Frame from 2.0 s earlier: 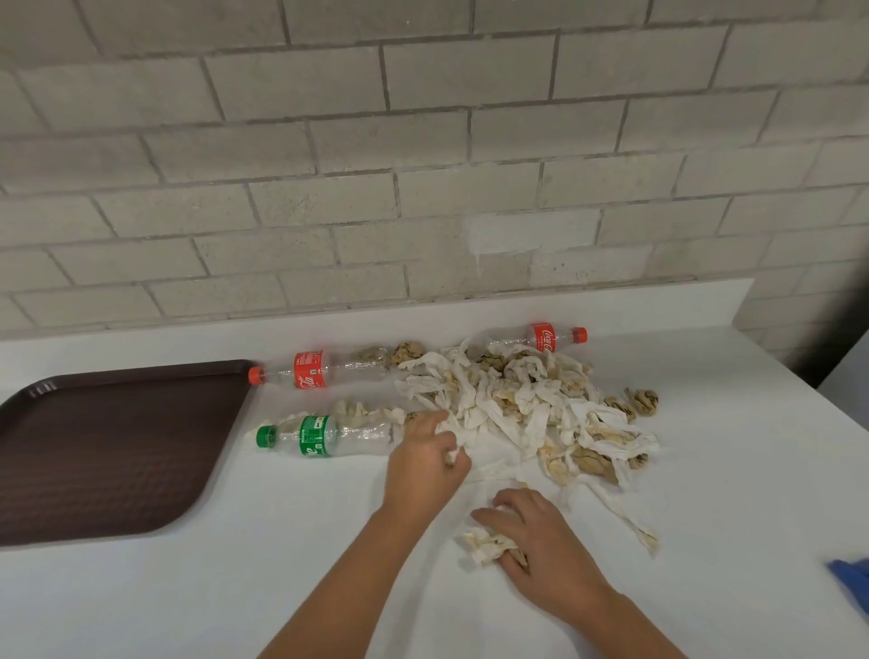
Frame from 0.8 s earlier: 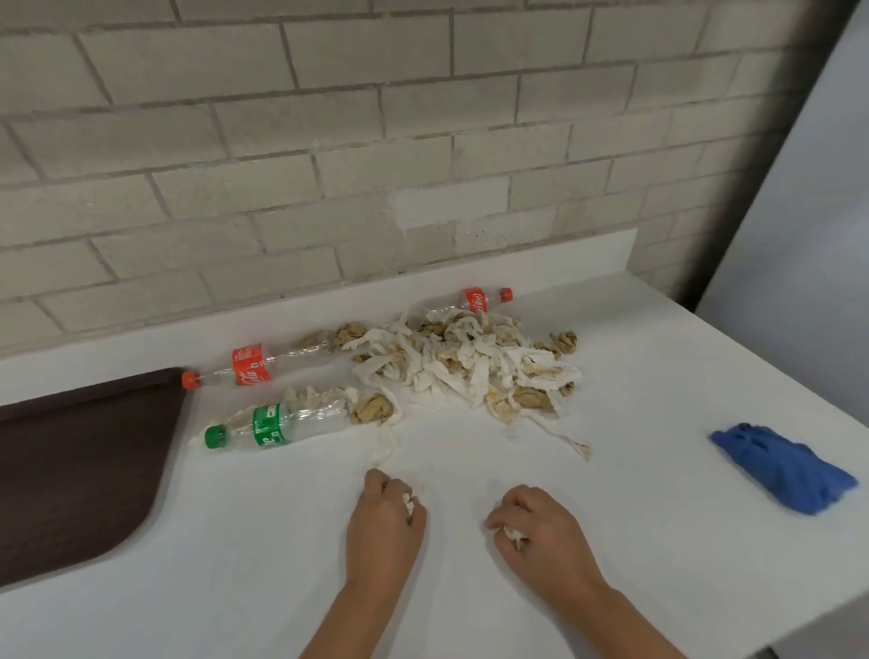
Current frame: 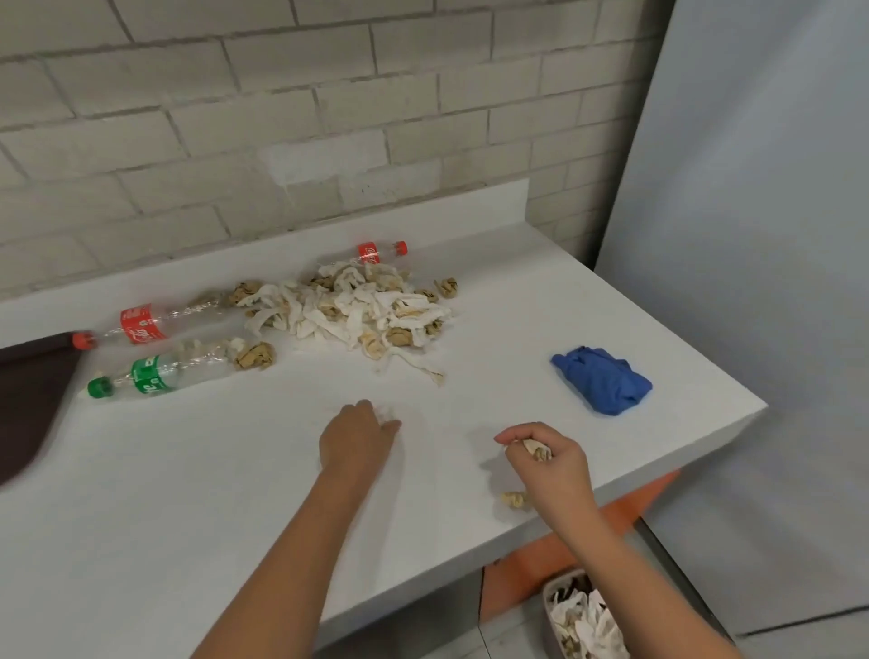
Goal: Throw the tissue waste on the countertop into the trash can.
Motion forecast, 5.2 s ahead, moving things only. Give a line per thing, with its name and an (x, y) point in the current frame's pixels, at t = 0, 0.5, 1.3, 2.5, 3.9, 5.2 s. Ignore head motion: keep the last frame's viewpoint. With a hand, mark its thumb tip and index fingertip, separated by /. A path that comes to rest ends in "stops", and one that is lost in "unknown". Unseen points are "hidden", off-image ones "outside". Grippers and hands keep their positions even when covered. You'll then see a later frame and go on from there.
small wad of white and brown tissues: (382, 419) (641, 545) (596, 594) hidden hidden hidden
small wad of stained tissues: (535, 454) (713, 600) (616, 615) hidden hidden hidden
wad of white and brown tissue strips: (254, 356) hidden hidden (246, 357) hidden (244, 310)
bunch of brown crumpled tissues: hidden hidden hidden (377, 344) (231, 301) (300, 220)
left hand: (397, 418)/(368, 412) (659, 554)/(650, 560) (611, 595)/(585, 588) (235, 355)/(233, 353) (167, 360)/(135, 358) (235, 272)/(232, 282)
right hand: (511, 448)/(496, 443) (710, 569)/(702, 553) (631, 597)/(631, 618) (362, 350)/(364, 336) (233, 300)/(235, 288) (294, 238)/(297, 238)

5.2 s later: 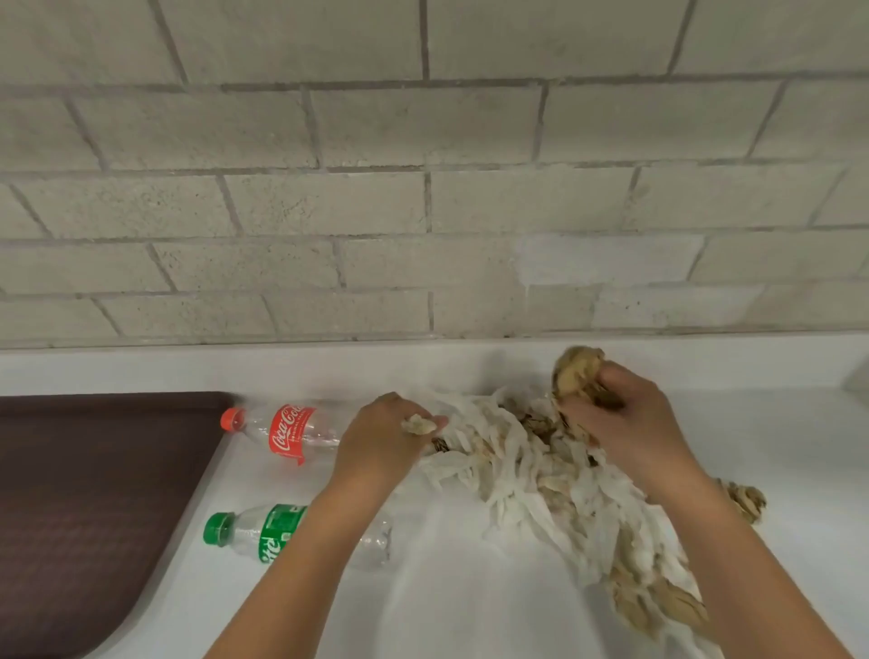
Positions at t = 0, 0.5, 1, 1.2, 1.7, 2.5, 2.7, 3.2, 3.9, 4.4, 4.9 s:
wad of white and brown tissue strips: (418, 427) (678, 648) outside outside (587, 639) outside outside outside outside outside outside
bunch of brown crumpled tissues: (580, 378) outside outside outside (711, 643) outside outside (737, 503) outside outside outside
left hand: (447, 414)/(438, 424) outside/(694, 596) outside/(637, 654) outside/(614, 658) outside/(599, 637) outside outside/(557, 647) outside outside/(687, 599) (644, 648)/(683, 627) outside
right hand: (560, 401)/(568, 405) outside outside outside/(797, 642) (701, 642)/(693, 616) outside outside (718, 515)/(713, 481) outside outside outside

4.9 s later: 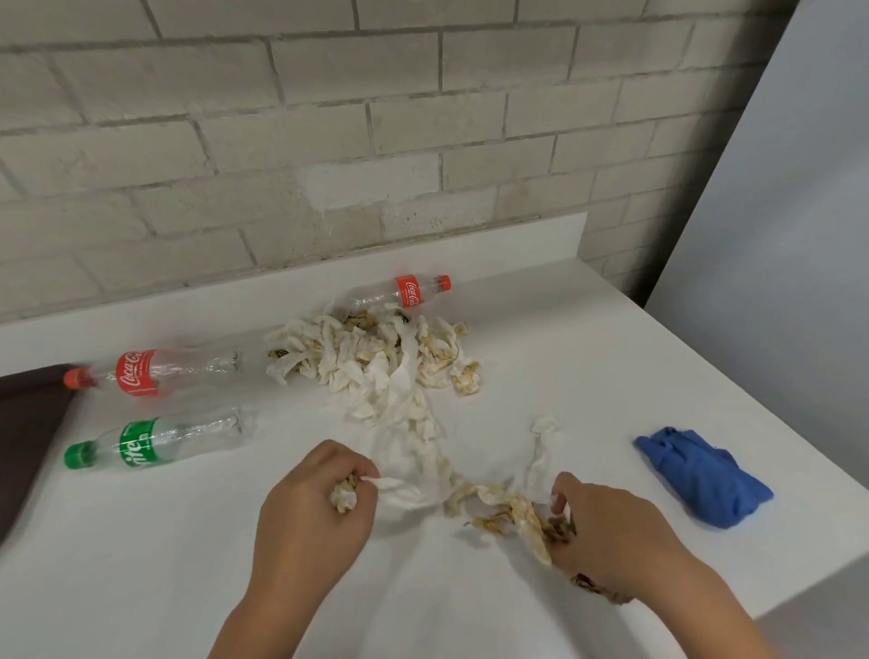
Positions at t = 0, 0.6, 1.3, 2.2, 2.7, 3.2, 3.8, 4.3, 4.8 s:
wad of white and brown tissue strips: (349, 493) (361, 580) (386, 562) (418, 599) outside outside outside hidden hidden
bunch of brown crumpled tissues: (532, 523) (481, 570) (436, 589) (592, 616) outside outside outside outside hidden
left hand: (367, 483)/(381, 485) (386, 579)/(395, 563) (381, 544)/(407, 476) (433, 589)/(443, 583) outside outside outside outside (501, 565)/(528, 562)
right hand: (528, 523)/(549, 504) (499, 572)/(493, 561) (454, 569)/(421, 554) (578, 577)/(581, 597) outside outside outside outside (576, 540)/(583, 472)

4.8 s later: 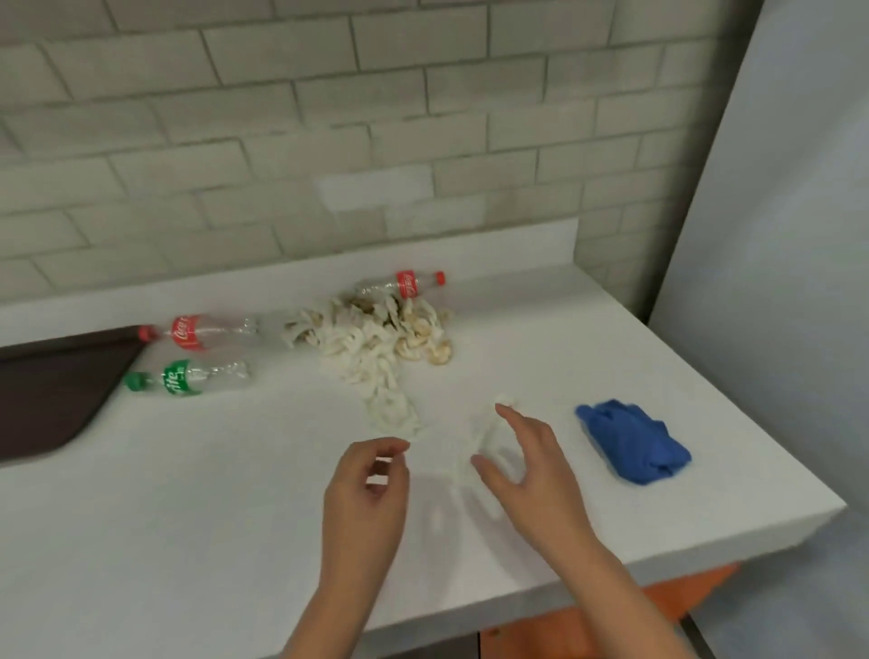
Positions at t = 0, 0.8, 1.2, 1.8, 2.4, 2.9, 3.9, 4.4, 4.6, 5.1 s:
white tissue with brown wad: (391, 408) (371, 389) (296, 349) (360, 381) (313, 317) (369, 362) (448, 332) (393, 322) (449, 383) outside
bunch of stained tissue strips: (425, 333) (425, 333) (420, 321) (425, 295) (434, 346) (450, 348) (511, 350) (550, 411) (614, 494) outside
left hand: (399, 458)/(412, 449) (350, 416)/(368, 401) (289, 333)/(300, 338) (371, 390)/(370, 386) (315, 331)/(331, 315) (390, 365)/(369, 355) (451, 344)/(459, 318) (410, 302)/(413, 283) (467, 367)/(475, 346) outside
right hand: (473, 456)/(487, 404) (448, 349)/(444, 335) (413, 354)/(417, 333) (420, 261)/(434, 278) (407, 347)/(434, 329) (444, 343)/(453, 346) (508, 321)/(505, 328) (561, 377)/(560, 390) unknown

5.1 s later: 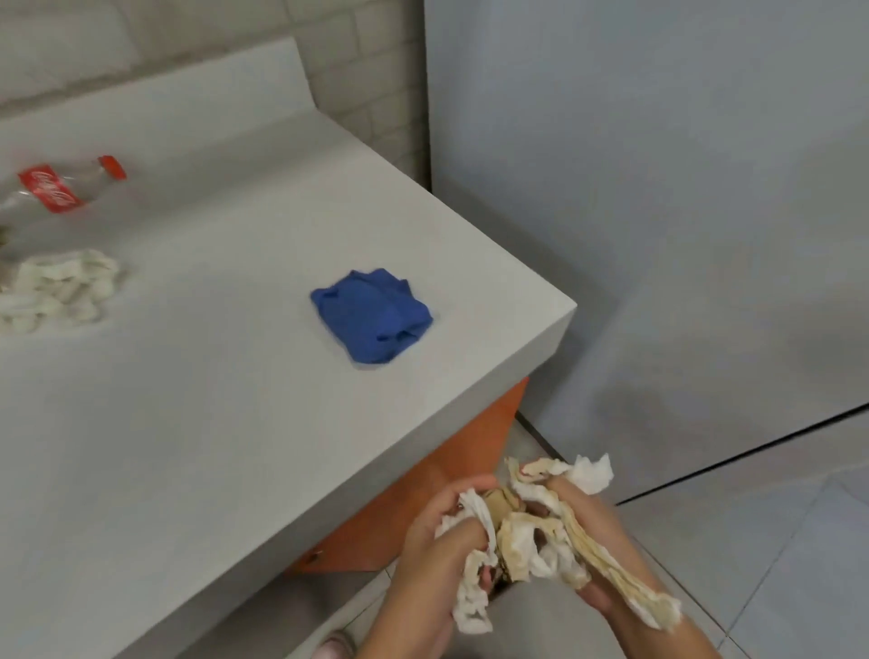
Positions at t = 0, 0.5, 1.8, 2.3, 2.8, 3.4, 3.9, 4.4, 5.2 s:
white tissue with brown wad: (477, 543) (472, 518) hidden hidden hidden hidden hidden hidden hidden
bunch of stained tissue strips: (557, 527) (495, 520) hidden hidden hidden hidden hidden hidden hidden
large wad of white stained tissues: (61, 288) (61, 288) (61, 288) (61, 288) (47, 280) (88, 262) (28, 154) (14, 255) (21, 214)
left hand: (505, 543)/(508, 492) (485, 526)/(472, 510) (486, 519)/(507, 495) outside outside outside outside outside outside
right hand: (526, 484)/(529, 496) (485, 510)/(490, 507) (495, 499)/(479, 482) outside outside (8, 257)/(21, 266) outside outside outside

